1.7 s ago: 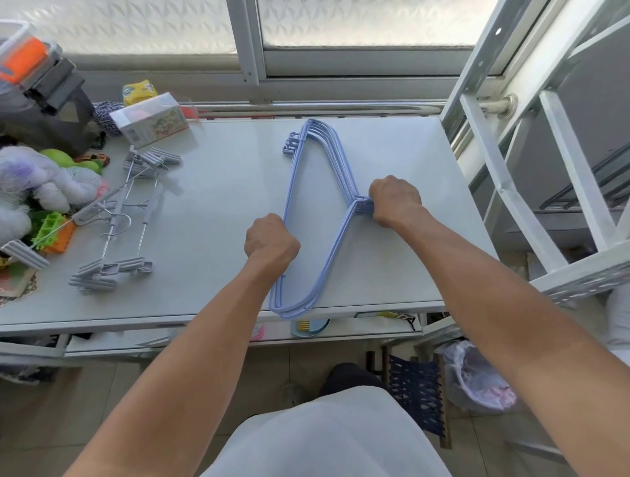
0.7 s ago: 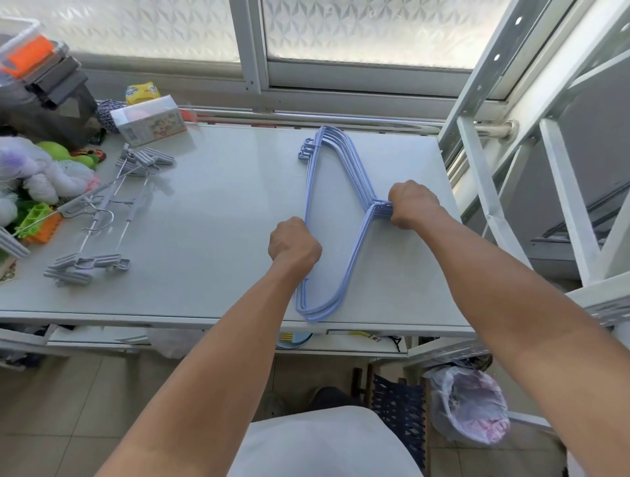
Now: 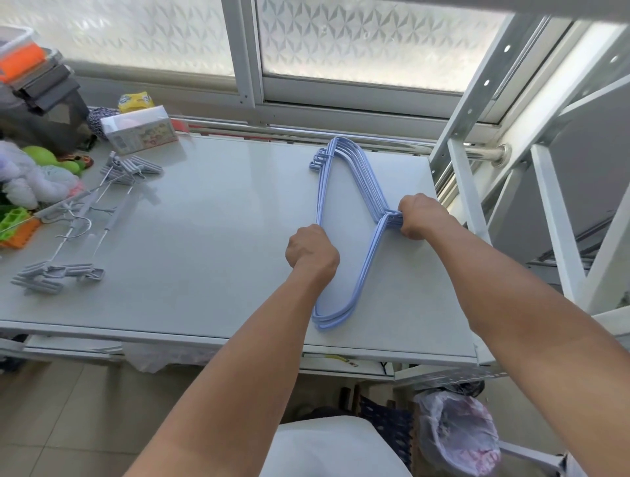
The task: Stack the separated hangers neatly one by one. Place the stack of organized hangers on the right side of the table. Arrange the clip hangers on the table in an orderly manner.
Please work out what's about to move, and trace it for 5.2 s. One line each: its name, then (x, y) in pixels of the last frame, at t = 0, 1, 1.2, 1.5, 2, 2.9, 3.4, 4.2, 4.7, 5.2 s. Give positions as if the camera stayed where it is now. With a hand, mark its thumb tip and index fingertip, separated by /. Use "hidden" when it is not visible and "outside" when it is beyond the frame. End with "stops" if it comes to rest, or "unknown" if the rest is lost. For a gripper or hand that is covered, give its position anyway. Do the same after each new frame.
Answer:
gray metal clip hanger: (51, 209) (51, 209) (51, 209) (51, 209) (76, 209) (190, 217) (194, 217) (198, 216) (186, 217) (186, 217)
gray metal clip hanger: hidden hidden hidden hidden hidden (89, 206) (89, 206) (87, 205) (142, 192) (156, 202)
left hand: (318, 257)/(316, 245) (208, 212)/(188, 216) (141, 211)/(130, 215) (67, 227)/(50, 222) (56, 220)/(53, 215) (173, 245)/(179, 237) (200, 250)/(194, 225) (75, 214)/(77, 206) (129, 222)/(146, 212) (150, 228)/(157, 240)
right hand: (413, 224)/(410, 215) (258, 210)/(270, 190) (196, 223)/(210, 208) (137, 238)/(154, 238) (105, 246)/(117, 243) (214, 203)/(226, 219) (220, 213)/(239, 213) (220, 209)/(224, 204) (142, 191)/(134, 197) (189, 179)/(165, 188)

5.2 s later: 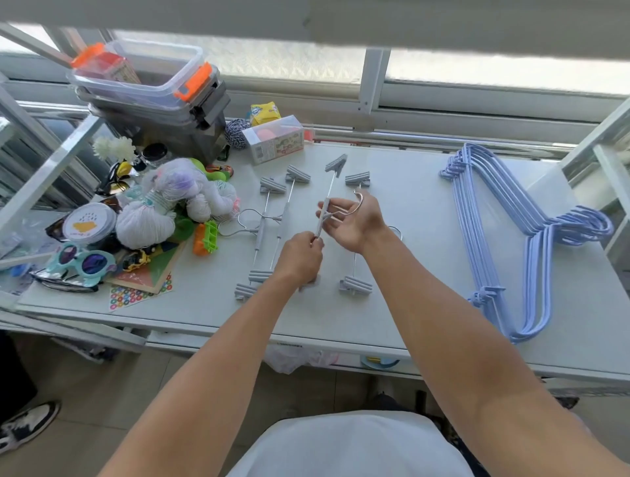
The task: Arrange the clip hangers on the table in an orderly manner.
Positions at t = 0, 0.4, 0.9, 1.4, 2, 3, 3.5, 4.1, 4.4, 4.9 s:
gray metal clip hanger: (356, 232) (356, 232) (367, 222) (367, 223) (356, 225) stops
gray metal clip hanger: (323, 214) (312, 223) (316, 224) (317, 216) (325, 220) stops
gray metal clip hanger: (283, 220) (283, 220) (283, 220) (283, 220) (283, 220) (298, 199) (300, 182) (284, 219) (281, 217) (279, 212)
left hand: (317, 239)/(320, 250) (304, 261)/(293, 237) (310, 259)/(303, 227) (305, 243)/(308, 242) (318, 243)/(316, 242) (279, 243)/(281, 239) (301, 223)/(294, 223) (281, 256)/(278, 249) (276, 255)/(274, 246) (272, 253)/(270, 223)
right hand: (354, 192)/(327, 200) (333, 227)/(339, 218) (323, 215)/(334, 189) (370, 225)/(375, 223) (354, 228)/(359, 227) (287, 211)/(296, 229) (297, 205)/(283, 204) (326, 213)/(318, 210) (319, 221)/(321, 206) (329, 234)/(335, 229)

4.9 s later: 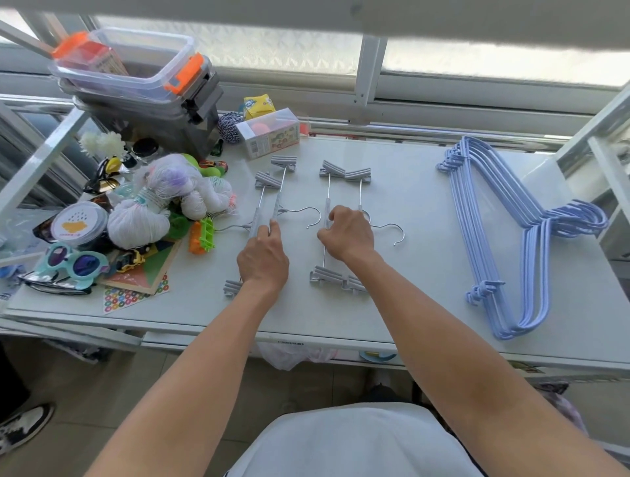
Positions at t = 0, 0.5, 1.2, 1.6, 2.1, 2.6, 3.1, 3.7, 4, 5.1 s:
gray metal clip hanger: (359, 225) (359, 225) (359, 225) (359, 225) (361, 224) (355, 221) (356, 222) (356, 222) (356, 222) (374, 220)
gray metal clip hanger: (327, 216) (323, 211) (322, 215) (322, 214) (323, 216) (323, 216) (323, 216) (323, 216) (323, 216) (322, 197)
gray metal clip hanger: (277, 208) (279, 208) (294, 212) (293, 215) (296, 214) (296, 215) (296, 215) (289, 215) (271, 202) (274, 210)
left hand: (270, 250)/(268, 220) (271, 249)/(269, 220) (287, 246)/(287, 224) (281, 249)/(287, 225) (307, 241)/(295, 234) (314, 243)/(297, 233) (282, 233)/(271, 235) (276, 246)/(270, 252) (265, 236)/(262, 245) (314, 235)/(311, 245)
right hand: (327, 230)/(333, 225) (324, 225)/(324, 223) (324, 236)/(327, 239) (325, 237)/(326, 237) (361, 213)/(370, 219) (354, 226)/(358, 226) (368, 219)/(370, 223) (384, 229)/(384, 229) (417, 222)/(414, 221) (380, 219)/(385, 221)

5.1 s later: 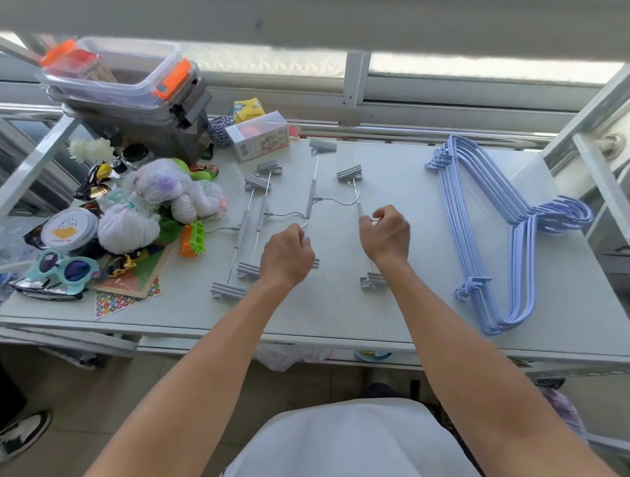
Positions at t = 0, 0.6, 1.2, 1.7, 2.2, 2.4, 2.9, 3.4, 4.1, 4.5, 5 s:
gray metal clip hanger: (362, 220) (363, 221) (363, 221) (349, 221) stops
gray metal clip hanger: (311, 199) (305, 196) (303, 223) (303, 223) (311, 223) stops
gray metal clip hanger: (262, 213) (262, 213) (262, 213) (262, 213) (262, 213) (262, 213) (262, 213) (274, 214) (288, 218) stops
gray metal clip hanger: (242, 229) (242, 229) (242, 229) (242, 229) (242, 229) (242, 229) (242, 229) (242, 229) (242, 229) (242, 228) (229, 196)
left hand: (303, 236)/(300, 246) (284, 215)/(283, 218) (309, 244)/(306, 252) (300, 242)/(297, 244) (306, 240)/(305, 244) (305, 240)/(304, 244) (311, 234)/(307, 243) (268, 239)/(264, 243) (282, 244)/(279, 251) (240, 241)/(231, 240) (231, 210)/(234, 227)
right hand: (369, 219)/(374, 221) (328, 235)/(307, 233) (325, 230)/(326, 225) (348, 240)/(349, 246) (339, 242)/(343, 245) (347, 245)/(349, 245) (334, 239)/(347, 242) (347, 234)/(351, 237) (349, 235)/(350, 237) (349, 238)/(349, 243) (349, 237)/(351, 243)

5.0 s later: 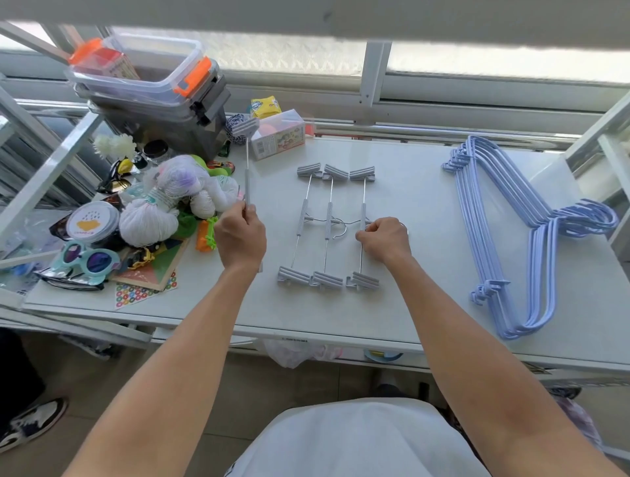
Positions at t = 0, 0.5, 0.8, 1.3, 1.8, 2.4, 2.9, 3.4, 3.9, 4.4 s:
gray metal clip hanger: (247, 192) (222, 173) (253, 215) (261, 217) (268, 181) (271, 196) (256, 211) (272, 213) stops
left hand: (248, 206)/(251, 223) (225, 192)/(229, 199) (254, 229)/(254, 240) (263, 233)/(259, 238) (266, 201)/(269, 202) (257, 198)/(257, 203) (247, 226)/(244, 241) (265, 231)/(265, 237) (269, 231)/(269, 221) (268, 230)/(271, 229)
right hand: (363, 236)/(366, 242) (362, 234)/(365, 241) (363, 234)/(367, 242) (363, 234)/(366, 239) (366, 216)/(372, 223) (288, 230)/(282, 235) (363, 221)/(368, 220) (363, 233)/(363, 241) stops

